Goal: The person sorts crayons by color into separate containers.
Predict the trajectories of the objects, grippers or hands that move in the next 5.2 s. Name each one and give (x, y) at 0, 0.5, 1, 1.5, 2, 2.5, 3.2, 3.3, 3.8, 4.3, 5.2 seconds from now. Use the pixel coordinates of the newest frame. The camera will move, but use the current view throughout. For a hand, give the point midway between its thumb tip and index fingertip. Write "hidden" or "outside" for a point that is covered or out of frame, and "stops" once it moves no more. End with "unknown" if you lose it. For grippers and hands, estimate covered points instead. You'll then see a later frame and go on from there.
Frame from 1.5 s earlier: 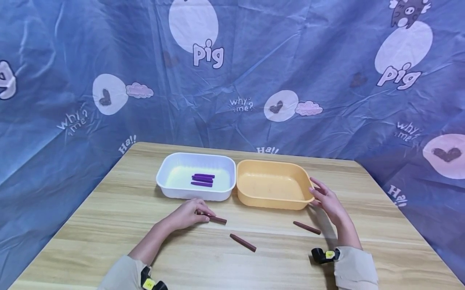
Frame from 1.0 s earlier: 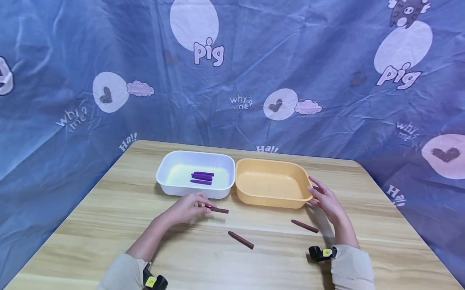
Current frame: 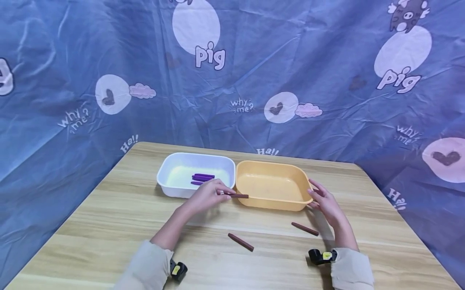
brown crayon: (235, 195) (245, 185) (259, 175) (268, 173) (268, 178) (265, 183) stops
left hand: (237, 197) (248, 186) (262, 177) (271, 174) (270, 179) (268, 184) (274, 181) (273, 182) (260, 200) (254, 227) (242, 245)

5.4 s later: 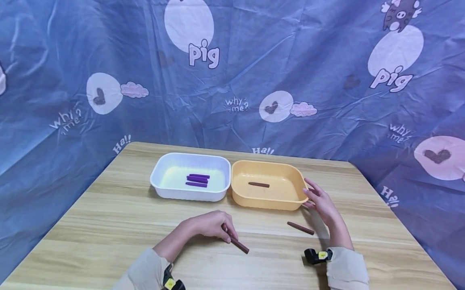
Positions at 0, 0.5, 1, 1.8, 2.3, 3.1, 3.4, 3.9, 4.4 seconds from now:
brown crayon: (237, 243) (241, 232) (250, 219) (261, 202) (265, 189) (264, 185) (264, 186) (259, 190) (259, 189)
left hand: (238, 245) (241, 235) (251, 221) (263, 204) (267, 190) (266, 186) (265, 187) (261, 188) (271, 183)

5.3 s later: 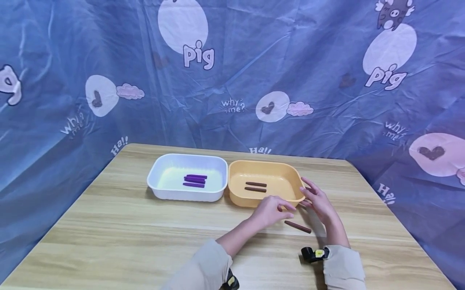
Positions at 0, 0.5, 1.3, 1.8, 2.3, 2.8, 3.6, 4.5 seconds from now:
brown crayon: (298, 226) (298, 226) (298, 227) (298, 225) (296, 220) (291, 208) (273, 180) (260, 178)
left hand: (301, 215) (300, 222) (300, 229) (299, 227) (300, 222) (293, 209) (273, 180) (261, 178)

